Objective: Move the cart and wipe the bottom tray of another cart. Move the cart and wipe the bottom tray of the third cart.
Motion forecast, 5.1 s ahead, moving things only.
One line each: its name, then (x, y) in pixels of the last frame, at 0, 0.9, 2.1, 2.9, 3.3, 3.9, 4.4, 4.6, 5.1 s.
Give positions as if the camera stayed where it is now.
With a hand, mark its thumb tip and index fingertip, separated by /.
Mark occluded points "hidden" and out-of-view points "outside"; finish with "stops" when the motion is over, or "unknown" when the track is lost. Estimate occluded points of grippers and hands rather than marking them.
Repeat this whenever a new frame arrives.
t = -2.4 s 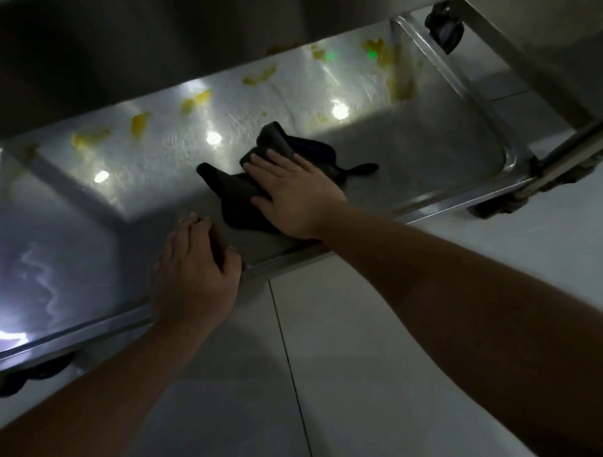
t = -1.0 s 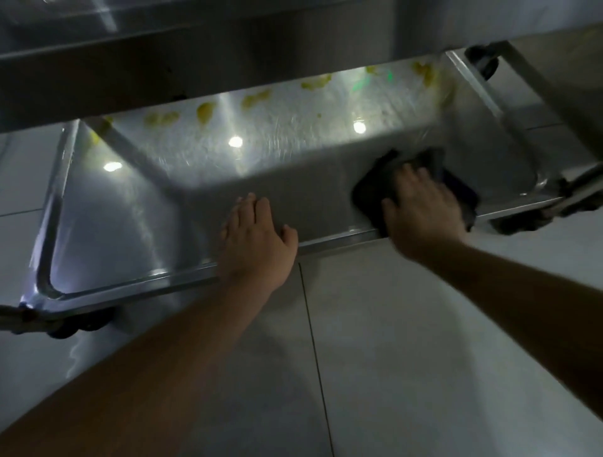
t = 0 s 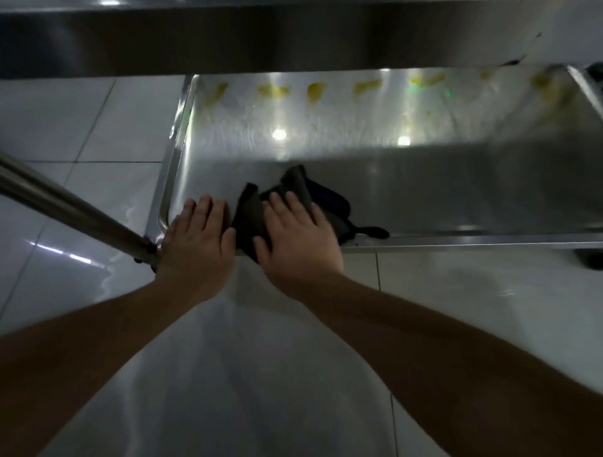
dark cleaning cloth: (292, 209) (357, 328) hidden hidden hidden hidden hidden hidden hidden
left hand: (229, 228)/(216, 203) (254, 247)/(230, 220) unknown
right hand: (258, 235)/(269, 202) (375, 332)/(364, 326) unknown

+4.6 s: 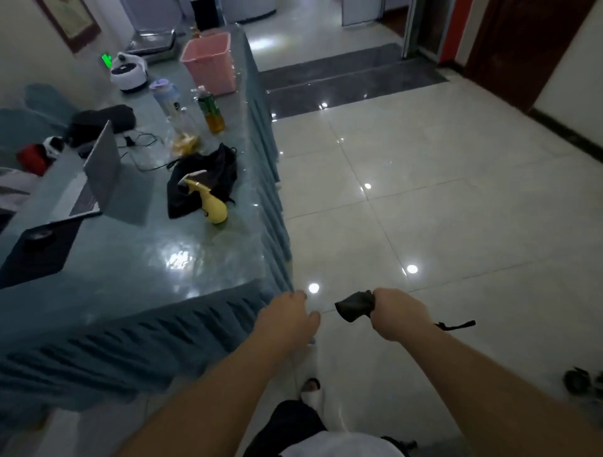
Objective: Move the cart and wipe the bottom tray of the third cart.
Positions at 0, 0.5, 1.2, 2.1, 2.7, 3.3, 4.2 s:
dark cleaning cloth: (360, 305) (439, 250) (600, 220) outside outside (599, 316) (595, 404)
left hand: (315, 309)/(305, 299) (398, 226)/(394, 219) (567, 185)/(562, 180) outside outside outside (599, 379)/outside
right hand: (380, 314)/(378, 306) (452, 264)/(450, 263) outside outside outside (593, 316)/(587, 318) (586, 402)/outside

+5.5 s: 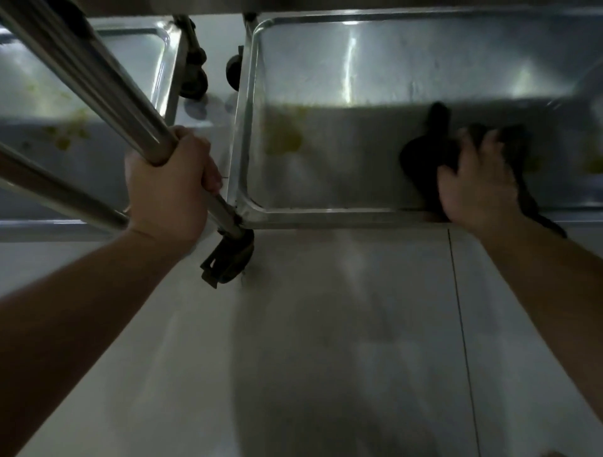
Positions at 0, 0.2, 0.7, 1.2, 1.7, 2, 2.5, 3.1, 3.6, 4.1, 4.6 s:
dark cleaning cloth: (462, 168) (429, 157) (391, 118) (257, 136) (288, 73) (265, 120) (303, 189) (438, 185) (551, 170) (529, 181) outside
left hand: (200, 146)/(201, 165) (199, 145)/(203, 164) (206, 146)/(205, 162) (208, 151)/(205, 164) (209, 154)/(203, 167) (211, 155)/(208, 158) (207, 152)/(208, 161) (286, 273)/(268, 258) (395, 192)/(389, 182) (450, 173)/(439, 149) (451, 177)/(430, 146)
right hand: (440, 167)/(461, 135) (398, 140)/(421, 126) (372, 121)/(380, 81) (215, 150)/(209, 122) (273, 83)/(281, 52) (245, 135)/(242, 103) (291, 213)/(272, 184) (418, 201)/(404, 169) (531, 179)/(526, 144) (515, 193)/(503, 162) outside

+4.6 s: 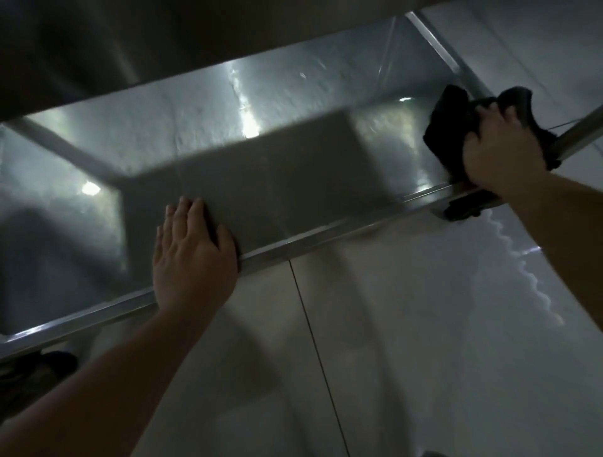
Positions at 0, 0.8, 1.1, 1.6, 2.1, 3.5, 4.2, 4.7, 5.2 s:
dark cleaning cloth: (485, 134) (449, 98) (280, 164) (462, 152) (437, 135) (135, 203) (203, 152) (185, 238) (191, 287)
left hand: (217, 226)/(193, 200) (225, 229)/(194, 199) (225, 229)/(195, 200) (228, 234)/(197, 203) (229, 236)/(197, 203) (66, 275)/(35, 250) (70, 278)/(32, 250) (65, 278)/(35, 250) (78, 294)/(78, 286)
right hand: (472, 136)/(480, 117) (421, 94)/(437, 79) (261, 185)/(250, 152) (438, 154)/(445, 134) (428, 134)/(434, 118) (113, 230)/(107, 200) (164, 154)/(174, 130) (166, 277)/(165, 244) (197, 300)/(194, 272)

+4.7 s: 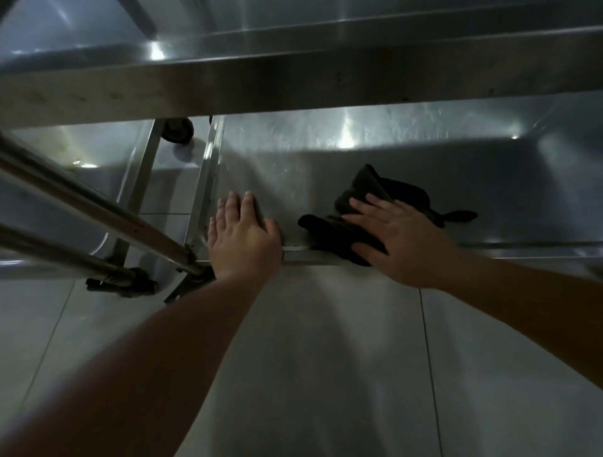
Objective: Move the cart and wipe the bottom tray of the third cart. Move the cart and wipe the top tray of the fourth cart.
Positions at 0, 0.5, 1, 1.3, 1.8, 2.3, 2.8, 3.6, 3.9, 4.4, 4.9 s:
dark cleaning cloth: (372, 215) (371, 256) (399, 425) outside hidden hidden hidden hidden hidden hidden hidden
left hand: (265, 218)/(245, 190) (278, 233)/(270, 227) (312, 389)/(307, 353) outside unknown
right hand: (354, 242)/(344, 215) (379, 269)/(373, 245) (419, 420)/(428, 429) outside unknown

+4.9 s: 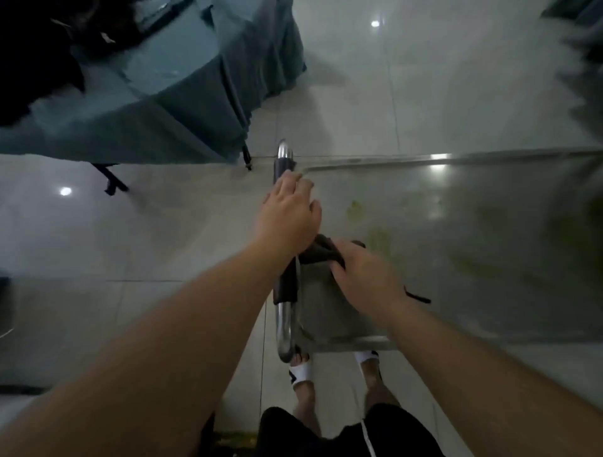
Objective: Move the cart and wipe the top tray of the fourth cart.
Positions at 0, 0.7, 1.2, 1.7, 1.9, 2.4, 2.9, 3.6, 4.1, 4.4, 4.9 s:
dark cleaning cloth: (325, 251) (330, 248) (333, 190) (362, 281) (358, 200) (382, 260) (406, 223) (452, 315) (446, 180) (458, 203) (487, 262)
left hand: (316, 199)/(310, 182) (315, 201)/(305, 175) (315, 203)/(300, 178) (321, 203)/(297, 175) (322, 203)/(296, 175) (320, 204)/(297, 173) (318, 205)/(297, 175) (321, 206)/(301, 178) stops
right hand: (330, 258)/(329, 245) (295, 261)/(300, 239) (303, 207)/(310, 185) (348, 297)/(348, 268) (340, 210)/(341, 189) (368, 277)/(367, 250) (388, 234)/(389, 212) (439, 332)/(437, 302) (429, 186)/(433, 168) (441, 212)/(442, 192) (471, 272)/(468, 250)

